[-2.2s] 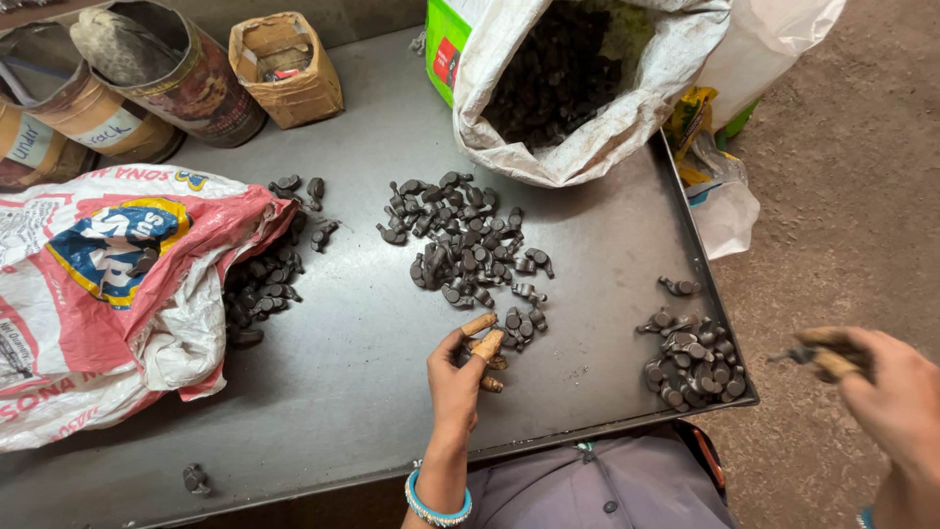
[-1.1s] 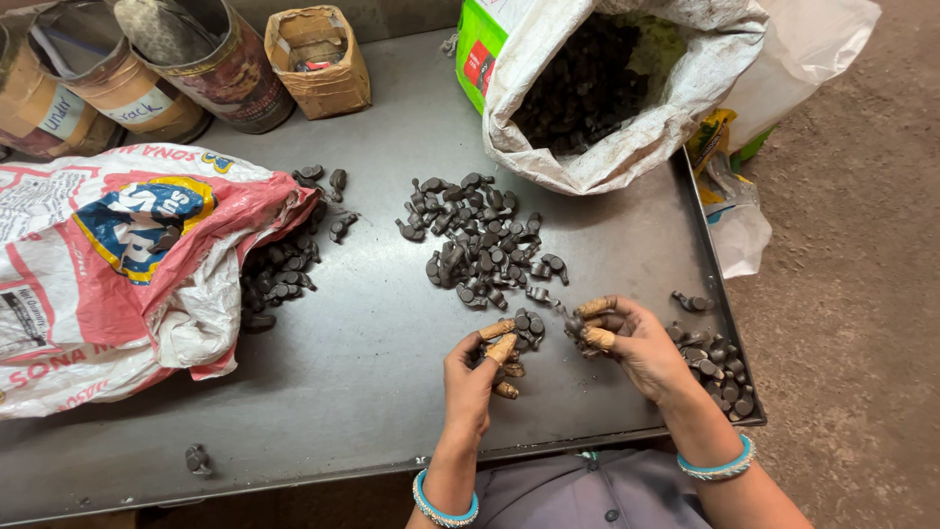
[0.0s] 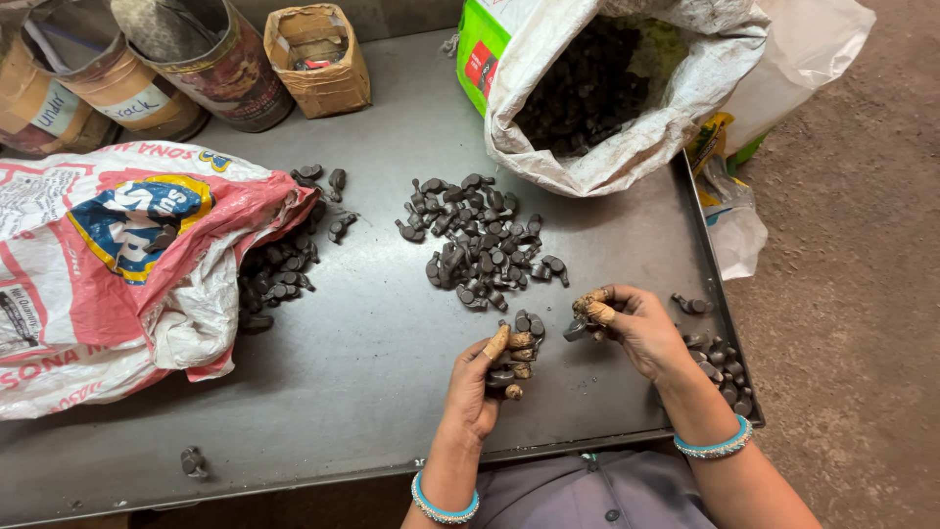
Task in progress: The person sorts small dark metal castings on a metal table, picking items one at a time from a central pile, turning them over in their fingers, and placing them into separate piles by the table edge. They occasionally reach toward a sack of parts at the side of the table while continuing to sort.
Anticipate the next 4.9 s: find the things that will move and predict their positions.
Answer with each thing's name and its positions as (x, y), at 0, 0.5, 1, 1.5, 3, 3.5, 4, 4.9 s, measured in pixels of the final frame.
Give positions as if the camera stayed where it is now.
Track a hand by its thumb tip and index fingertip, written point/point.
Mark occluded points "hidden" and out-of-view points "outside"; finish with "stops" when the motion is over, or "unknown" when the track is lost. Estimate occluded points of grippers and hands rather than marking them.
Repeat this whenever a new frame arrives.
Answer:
handful of dark metal castings: (501, 373) (478, 365) (483, 365) (484, 365) (520, 387) (489, 372) (525, 382) (506, 253)
small dark metal casting: (580, 326) (743, 350) hidden hidden hidden hidden hidden hidden
small dark metal casting: (536, 326) (536, 326) (536, 326) (567, 355) hidden hidden hidden hidden
small dark metal casting: (555, 266) (555, 266) (555, 266) (555, 266) (555, 266) (555, 266) (552, 267) (580, 328)
left hand: (500, 332)/(519, 341) (500, 353)/(496, 329) (506, 356)/(489, 331) (507, 357)/(491, 344) (511, 338)/(545, 353) (477, 331)/(508, 336) (511, 336)/(546, 348) (529, 239)/(534, 211)
right hand: (589, 305)/(581, 298) (755, 350)/(752, 332) (672, 346)/(669, 323) (573, 373)/(573, 325) (583, 342)/(559, 314) (597, 351)/(590, 330) (547, 308)/(549, 279) (588, 337)/(591, 312)

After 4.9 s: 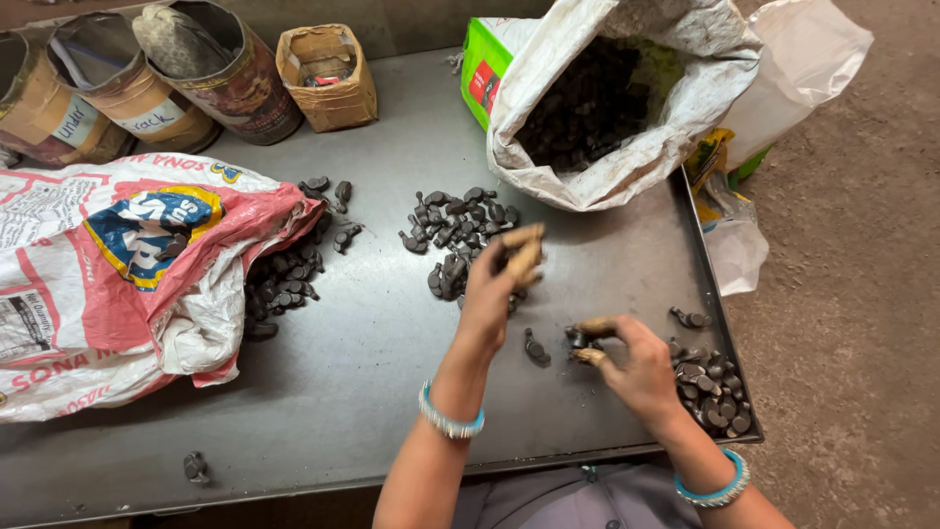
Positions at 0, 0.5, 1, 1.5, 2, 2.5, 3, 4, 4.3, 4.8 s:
small dark metal casting: (579, 339) (593, 347) (580, 335) (594, 346) (587, 349) (574, 371) hidden hidden hidden hidden
handful of dark metal castings: hidden hidden hidden hidden hidden (535, 394) (464, 367) (540, 397) (540, 403) (478, 386)
left hand: (529, 251)/(534, 224) (534, 358)/(541, 343) (506, 330)/(503, 325) (477, 316)/(442, 267) (561, 375)/(520, 336) (547, 363)/(549, 362) (472, 343)/(476, 342) (556, 368)/(561, 375) (545, 358)/(558, 384) (500, 364)/(498, 355)
right hand: (587, 349)/(590, 324) (616, 352)/(596, 339) (576, 353)/(573, 317) (612, 345)/(611, 326) (606, 352)/(603, 332) (591, 362)/(579, 354) (484, 317)/(467, 285) (591, 357)/(579, 336) (579, 357)/(566, 347) (534, 367)/(552, 322)

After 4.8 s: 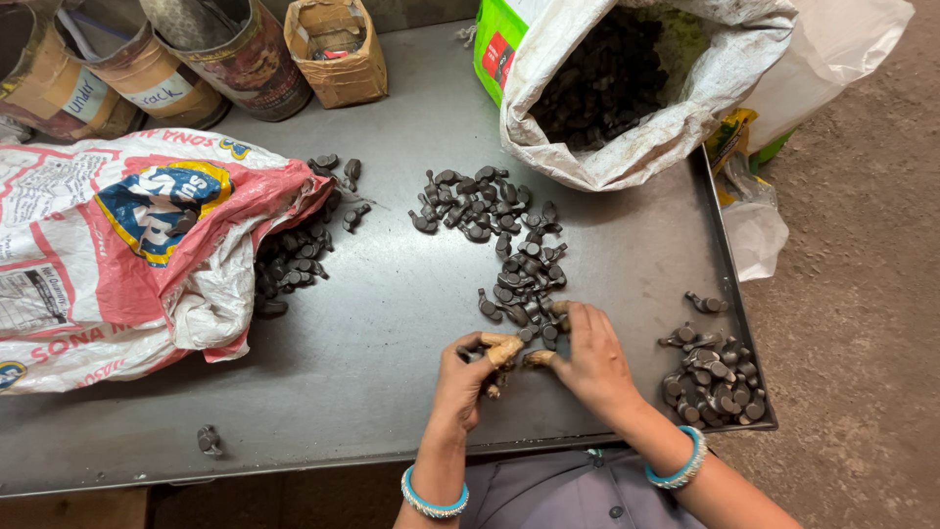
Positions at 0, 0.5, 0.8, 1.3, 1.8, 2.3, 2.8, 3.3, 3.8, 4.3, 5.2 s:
handful of dark metal castings: (486, 367) (514, 366) (523, 365) (497, 363) (488, 364) (552, 242) hidden hidden hidden hidden hidden
few dark metal castings: (555, 338) (596, 344) (609, 342) (569, 329) (603, 325) (614, 249) hidden hidden hidden hidden hidden
small dark metal casting: hidden hidden hidden hidden hidden hidden (547, 216) (595, 281) (591, 355) (581, 355) hidden
left hand: (509, 346)/(507, 338) (544, 365)/(540, 344) (552, 351)/(553, 335) (507, 333)/(511, 319) (503, 334)/(503, 320) (561, 200)/(557, 200) (480, 131)/(461, 121) (524, 223)/(513, 196) (565, 350)/(572, 321) (560, 362)/(559, 341) (544, 331)/(532, 292)
right hand: (543, 350)/(562, 305) (609, 339)/(599, 321) (622, 337)/(599, 330) (560, 343)/(576, 305) (614, 304)/(591, 302) (624, 220)/(606, 224) (574, 233)/(531, 191) (589, 288)/(592, 263) (598, 352)/(598, 331) (603, 350)/(597, 337) (832, 417)/(843, 390)

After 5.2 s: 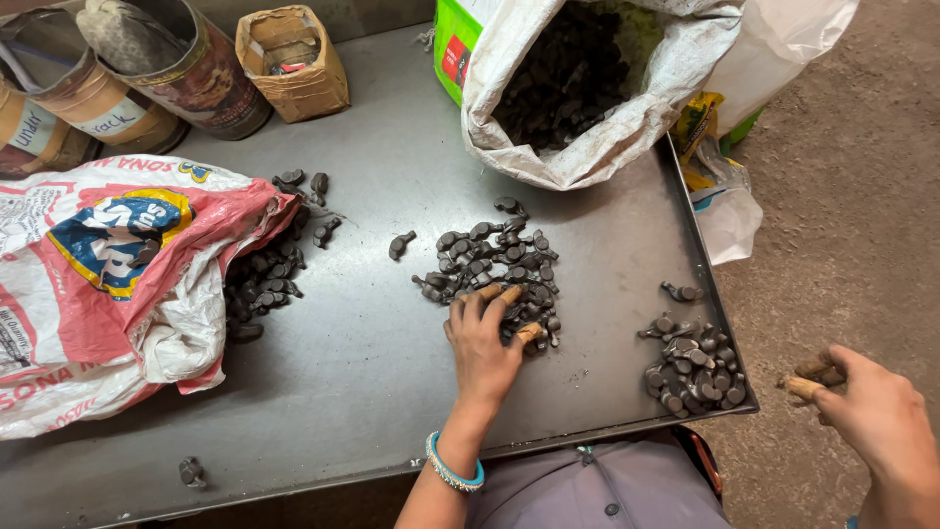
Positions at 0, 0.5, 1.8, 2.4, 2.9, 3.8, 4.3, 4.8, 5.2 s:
handful of dark metal castings: hidden hidden (543, 372) (493, 364) (539, 371) (469, 343) (490, 339) (504, 334) (673, 389)
few dark metal castings: hidden hidden hidden hidden hidden hidden (558, 305) (622, 332) (828, 366)
left hand: (528, 331)/(513, 292) (533, 373)/(485, 310) (547, 357)/(548, 348) (502, 335)/(511, 337) (548, 345)/(553, 343) (452, 316)/(472, 304) (467, 319)/(493, 299) (491, 321)/(508, 301) (689, 385)/(706, 370)
right hand: (815, 390)/(823, 363) (579, 347)/(556, 312) (588, 364)/(582, 341) (577, 345)/(566, 322) (583, 335)/(574, 330) (508, 294)/(488, 273) (574, 307)/(571, 291) (648, 332)/(636, 311) (861, 385)/(863, 353)

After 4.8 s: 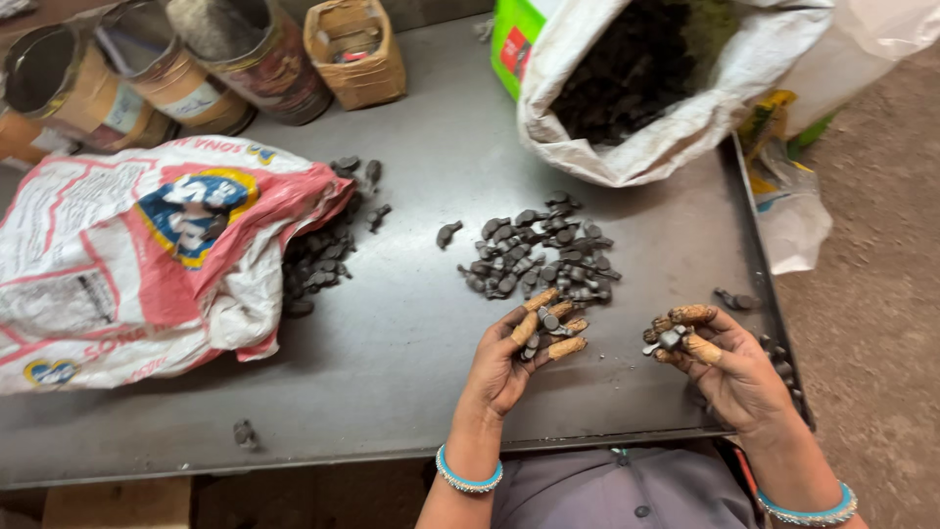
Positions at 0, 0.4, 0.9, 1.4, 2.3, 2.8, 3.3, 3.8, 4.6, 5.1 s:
handful of dark metal castings: (542, 329) (718, 401) (790, 426) (604, 368) (562, 387) (554, 371) (539, 356) (562, 364) (517, 343) (517, 346)
few dark metal castings: (665, 338) (900, 392) outside (682, 355) (599, 359) hidden hidden hidden hidden hidden
small dark metal casting: hidden hidden hidden hidden hidden hidden (603, 315) (606, 353) (783, 337) hidden
left hand: (530, 316)/(549, 297) (737, 399)/(757, 384) (810, 422)/(835, 406) (620, 353)/(625, 356) (577, 366)/(577, 371) (547, 332)/(569, 349) (560, 341)/(559, 332) (593, 364)/(588, 345) (545, 338)/(527, 312) (544, 337)/(539, 319)
right hand: (695, 340)/(682, 318) (938, 416)/outside outside (711, 358)/(706, 338) (618, 353)/(606, 334) (607, 343)/(599, 319) (628, 317)/(620, 301) (627, 370)/(629, 348) (754, 341)/(768, 322) (608, 320)/(595, 300)

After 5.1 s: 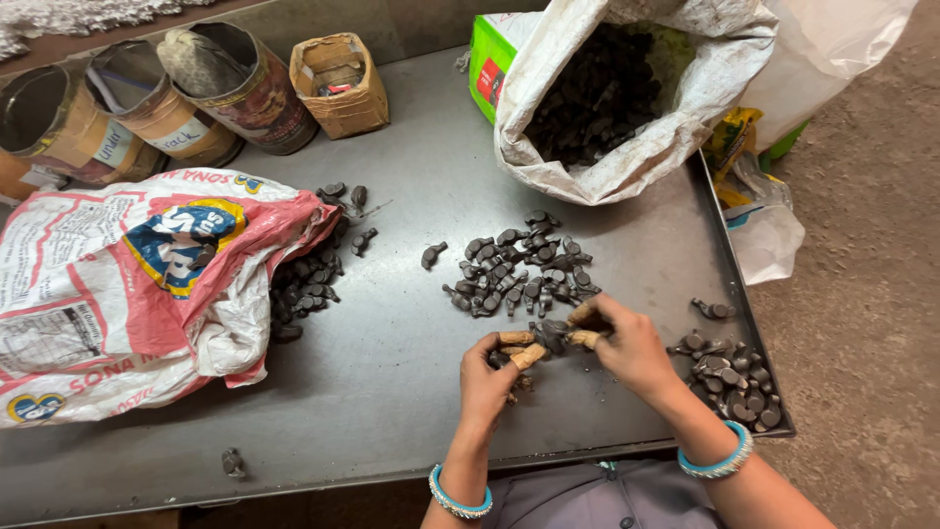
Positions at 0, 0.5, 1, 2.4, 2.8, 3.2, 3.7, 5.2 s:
handful of dark metal castings: (507, 363) (550, 392) (549, 397) (525, 356) (526, 354) (503, 336) (257, 84) (570, 408)
small dark metal casting: (558, 332) (590, 352) (597, 358) (585, 362) (591, 361) (601, 352) hidden (592, 373)
left hand: (532, 353)/(527, 336) (554, 353)/(569, 360) (556, 357)/(569, 366) (550, 366)/(546, 333) (558, 363)/(540, 331) (513, 307)/(518, 298) (190, 13)/(194, 24) (573, 371)/(594, 373)
right hand: (594, 334)/(581, 314) (597, 338)/(589, 338) (601, 345)/(597, 347) (586, 376)/(584, 350) (593, 374)/(587, 347) (588, 364)/(592, 337) (581, 328)/(580, 315) (592, 379)/(586, 355)

